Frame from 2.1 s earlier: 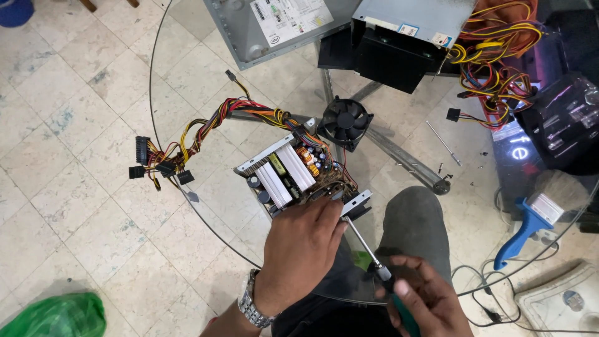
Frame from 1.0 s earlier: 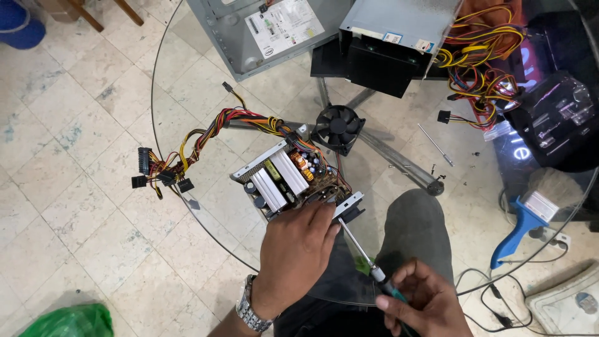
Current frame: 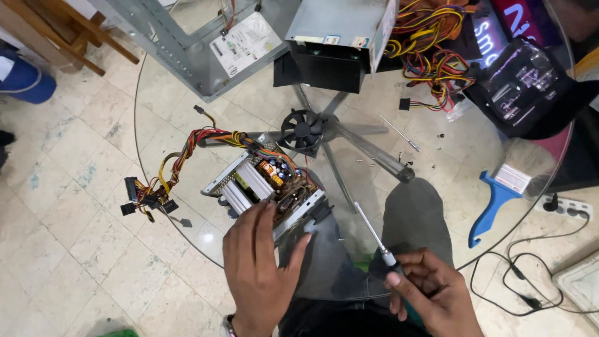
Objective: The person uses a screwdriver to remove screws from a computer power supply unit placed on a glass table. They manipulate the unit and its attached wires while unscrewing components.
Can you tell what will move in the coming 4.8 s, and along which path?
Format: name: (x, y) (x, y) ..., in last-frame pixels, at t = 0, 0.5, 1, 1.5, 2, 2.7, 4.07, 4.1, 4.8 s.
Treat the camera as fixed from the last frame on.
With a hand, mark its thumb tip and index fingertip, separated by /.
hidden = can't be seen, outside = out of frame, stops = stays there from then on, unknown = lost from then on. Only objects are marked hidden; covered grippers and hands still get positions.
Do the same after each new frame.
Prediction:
green-handled screwdriver: (389, 259) (387, 248) (388, 246) (386, 244) (392, 241) (451, 217) (424, 261) (426, 262) (422, 278)
left hand: (311, 229)/(275, 206) (338, 214)/(305, 188) (330, 216)/(307, 189) (323, 213)/(307, 188) (319, 199)/(298, 185) (393, 215)/(388, 200) (364, 225)/(366, 216) (363, 227)/(365, 217) (354, 236)/(364, 233)
right hand: (390, 273)/(389, 261) (384, 267)/(384, 246) (385, 267)/(386, 246) (383, 263)/(382, 242) (390, 265)/(389, 237) (455, 242)/(464, 217) (438, 282)/(437, 260) (439, 284)/(438, 261) (436, 297)/(434, 275)

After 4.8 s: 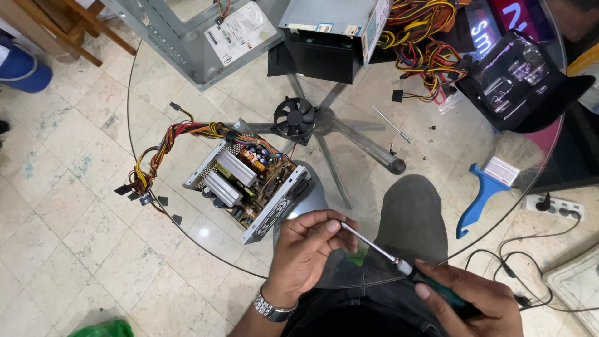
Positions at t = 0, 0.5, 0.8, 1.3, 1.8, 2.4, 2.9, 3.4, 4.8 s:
green-handled screwdriver: (404, 268) (394, 263) (375, 250) (371, 238) (362, 243) (364, 259) (367, 261) (371, 259) (372, 257)
open power supply unit with attached wires: (246, 183) (246, 183) (243, 181) (241, 181) (238, 184) (244, 195) (245, 200) stops
black cooling fan: (294, 119) (294, 119) (294, 119) (294, 119) (294, 128) (294, 140) (292, 143) stops
small dark screw: (341, 223) (336, 215) (325, 206) (323, 194) (312, 200) hidden hidden hidden hidden
left hand: (337, 225)/(348, 222) (331, 240)/(318, 209) (302, 205)/(270, 172) (308, 192)/(286, 177) (300, 202)/(273, 179) (307, 220)/(286, 196) (312, 227)/(289, 191) (309, 225)/(289, 191) (314, 233)/(293, 196)
right hand: (417, 286)/(416, 265) (411, 279)/(400, 256) (390, 269)/(386, 245) (381, 259)/(381, 235) (373, 265)/(373, 240) (373, 284)/(380, 265) (381, 275)/(378, 264) (380, 274)/(384, 253) (382, 279)/(404, 252)

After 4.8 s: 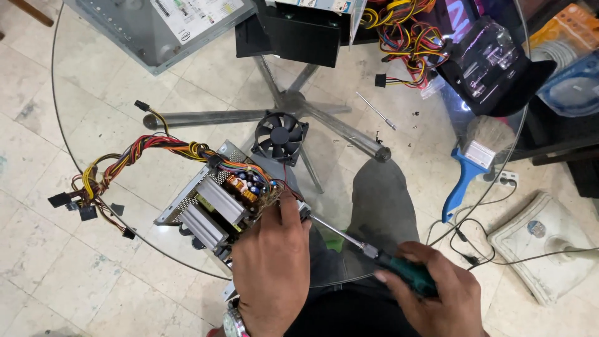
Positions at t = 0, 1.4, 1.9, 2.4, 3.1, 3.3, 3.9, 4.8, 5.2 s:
green-handled screwdriver: (372, 252) (369, 246) (367, 249) (365, 250) (366, 247) (363, 253) (363, 251) (362, 244) (416, 211)
left hand: (309, 232)/(285, 196) (306, 227)/(292, 199) (306, 227)/(292, 199) (306, 226)/(292, 198) (306, 224)/(293, 199) (307, 227)/(292, 198) (302, 223)/(293, 197) (292, 219)/(293, 196) (319, 210)/(293, 179)
right hand: (384, 274)/(405, 244) (377, 267)/(380, 246) (371, 273)/(381, 247) (372, 267)/(377, 242) (374, 264)/(375, 250) (363, 275)/(365, 244) (373, 264)/(369, 249) (372, 260)/(372, 254) (417, 241)/(417, 226)

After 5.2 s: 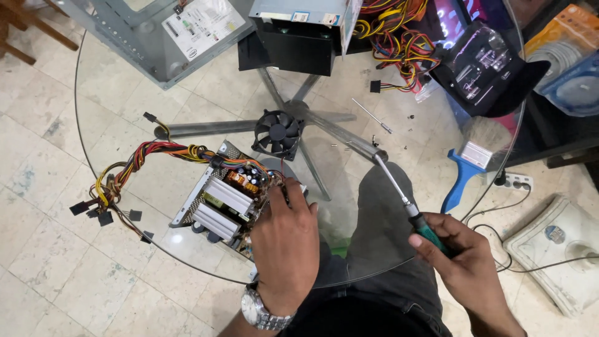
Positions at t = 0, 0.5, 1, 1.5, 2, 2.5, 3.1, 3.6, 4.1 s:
green-handled screwdriver: (412, 211) (461, 184) (443, 152) (437, 164) (435, 200) (431, 196) (373, 213) (372, 198) (397, 207)
small dark screw: hidden (383, 142) (383, 142) (371, 159) (370, 196) hidden hidden hidden hidden
left hand: (316, 210)/(290, 180) (358, 232)/(374, 208) (374, 230)/(367, 209) (363, 217)/(362, 204) (376, 202)/(370, 194) (364, 197)/(352, 211) (349, 243)/(345, 236) (348, 248)/(345, 239) (368, 208)/(362, 214)
right hand: (414, 239)/(414, 225) (473, 202)/(478, 186) (466, 156)/(454, 150) (460, 173)/(451, 159) (454, 210)/(448, 191) (449, 214)/(445, 194) (389, 235)/(388, 212) (388, 217)/(384, 197) (413, 230)/(410, 208)

